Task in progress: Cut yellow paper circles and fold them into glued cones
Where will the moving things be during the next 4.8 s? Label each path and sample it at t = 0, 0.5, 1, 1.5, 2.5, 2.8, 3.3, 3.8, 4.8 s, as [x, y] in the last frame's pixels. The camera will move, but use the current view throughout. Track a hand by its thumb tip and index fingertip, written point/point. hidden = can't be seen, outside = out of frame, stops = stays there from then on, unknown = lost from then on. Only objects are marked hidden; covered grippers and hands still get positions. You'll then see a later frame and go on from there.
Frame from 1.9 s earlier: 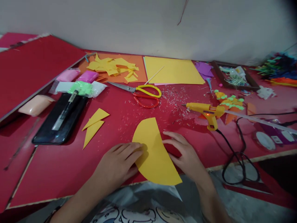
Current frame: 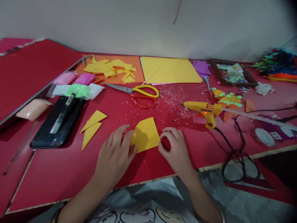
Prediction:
yellow paper sector: [146, 135] [147, 130] [147, 129] [149, 131] [144, 128] [143, 127] [146, 141] [141, 136] [139, 143]
left hand: [132, 144]/[135, 133] [153, 157]/[158, 141] [155, 166]/[159, 141] [154, 180]/[160, 144] [143, 160]/[153, 143] [145, 144]/[151, 140] [144, 126]/[138, 126] [118, 117]/[116, 123] [131, 128]/[126, 136]

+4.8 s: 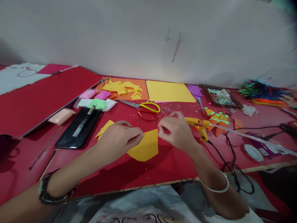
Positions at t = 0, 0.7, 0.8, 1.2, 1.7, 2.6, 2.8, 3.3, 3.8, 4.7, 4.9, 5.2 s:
yellow paper sector: [146, 146] [146, 150] [149, 148] [153, 136] [155, 133] [155, 142] [150, 127] [149, 131] [147, 133] [152, 142] [152, 144] [154, 144]
left hand: [141, 134]/[136, 140] [142, 130]/[141, 134] [141, 130]/[140, 134] [127, 127]/[124, 132] [139, 133]/[137, 113] [142, 144]/[151, 139] [143, 137]/[146, 133] [148, 145]/[147, 134] [140, 132]/[141, 139] [134, 127]/[140, 123] [135, 124]/[138, 131] [142, 126]/[133, 135]
right hand: [162, 127]/[161, 131] [148, 134]/[159, 142] [151, 132]/[162, 140] [165, 123]/[167, 133] [163, 121]/[162, 128] [154, 126]/[152, 129] [158, 127]/[149, 126] [147, 140]/[145, 129] [154, 133]/[154, 125] [155, 137]/[156, 146] [157, 135]/[157, 146] [163, 131]/[163, 140]

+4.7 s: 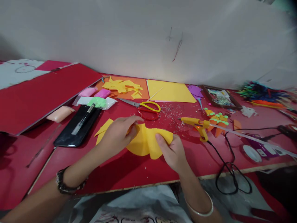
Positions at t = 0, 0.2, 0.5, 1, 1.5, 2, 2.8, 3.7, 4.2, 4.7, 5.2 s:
yellow paper sector: [153, 141] [152, 143] [155, 143] [153, 143] [159, 138] [173, 131] [167, 147] [149, 147] [153, 148] [152, 142] [150, 145]
yellow paper sector: hidden hidden hidden hidden [130, 143] [138, 134] [125, 120] stops
left hand: [134, 126]/[141, 122] [136, 123]/[138, 130] [143, 125]/[134, 134] [140, 120]/[134, 131] [139, 125]/[133, 130] [130, 127]/[129, 130] [118, 131]/[120, 117] [135, 151]/[143, 149] [142, 148]/[145, 133] [140, 150]/[148, 147] [141, 151]/[142, 152]
right hand: [156, 137]/[157, 145] [158, 135]/[158, 145] [164, 131]/[164, 140] [163, 134]/[169, 145] [172, 132]/[172, 142] [187, 130]/[183, 137] [178, 140]/[175, 142] [167, 149]/[163, 144] [161, 148]/[158, 147] [160, 146]/[162, 134] [160, 157]/[158, 154]

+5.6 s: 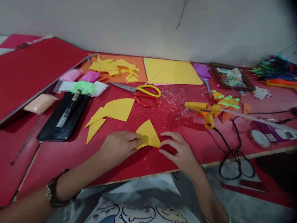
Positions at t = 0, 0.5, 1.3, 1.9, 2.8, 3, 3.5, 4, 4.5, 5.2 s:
right hand: [162, 148]/[161, 147] [162, 144]/[161, 146] [163, 145]/[161, 147] [162, 142]/[162, 144] [161, 144]/[160, 147] [162, 144]/[161, 147] [162, 142]/[162, 144] [170, 141]/[167, 140] [163, 144]/[162, 147] [164, 144]/[164, 146]

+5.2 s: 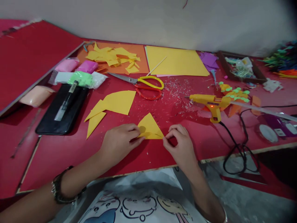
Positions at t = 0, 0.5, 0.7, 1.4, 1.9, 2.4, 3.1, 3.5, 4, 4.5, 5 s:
left hand: [143, 136]/[138, 137] [143, 136]/[139, 137] [143, 137]/[137, 138] [141, 133]/[136, 137] [141, 133]/[134, 136] [140, 131]/[133, 133] [141, 141]/[156, 141] [125, 141]/[142, 142] [130, 140]/[138, 138] [141, 130]/[143, 132] [141, 152]/[146, 136]
right hand: [167, 138]/[167, 141] [169, 137]/[164, 134] [164, 137]/[163, 138] [162, 136]/[163, 138] [162, 136]/[163, 139] [161, 136]/[163, 139] [161, 135]/[163, 138] [163, 136]/[165, 137] [162, 142]/[157, 131] [161, 138]/[154, 134] [153, 145]/[149, 143]

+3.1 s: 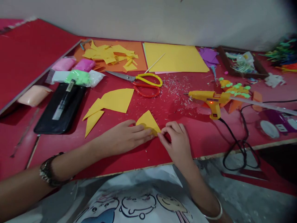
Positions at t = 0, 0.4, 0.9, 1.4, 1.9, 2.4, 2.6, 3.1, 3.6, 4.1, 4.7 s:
yellow paper sector: [148, 123] [148, 126] [148, 126] [150, 130] [148, 131] [146, 130] [147, 129] [148, 130] [148, 134] [149, 137] [146, 132]
left hand: [140, 139]/[155, 139] [124, 139]/[141, 139] [128, 138]/[137, 136] [139, 128]/[142, 129] [140, 150]/[145, 133] [137, 138]/[135, 139] [137, 136]/[131, 139] [137, 137]/[137, 136] [139, 140]/[145, 132] [143, 140]/[145, 124] [144, 142]/[145, 123]
right hand: [160, 133]/[162, 136] [162, 134]/[164, 135] [161, 140]/[155, 129] [159, 136]/[153, 132] [152, 142]/[148, 141] [149, 136]/[149, 135] [150, 132]/[153, 133] [152, 136]/[150, 134] [161, 134]/[152, 139] [168, 118]/[159, 119] [147, 146]/[146, 143]

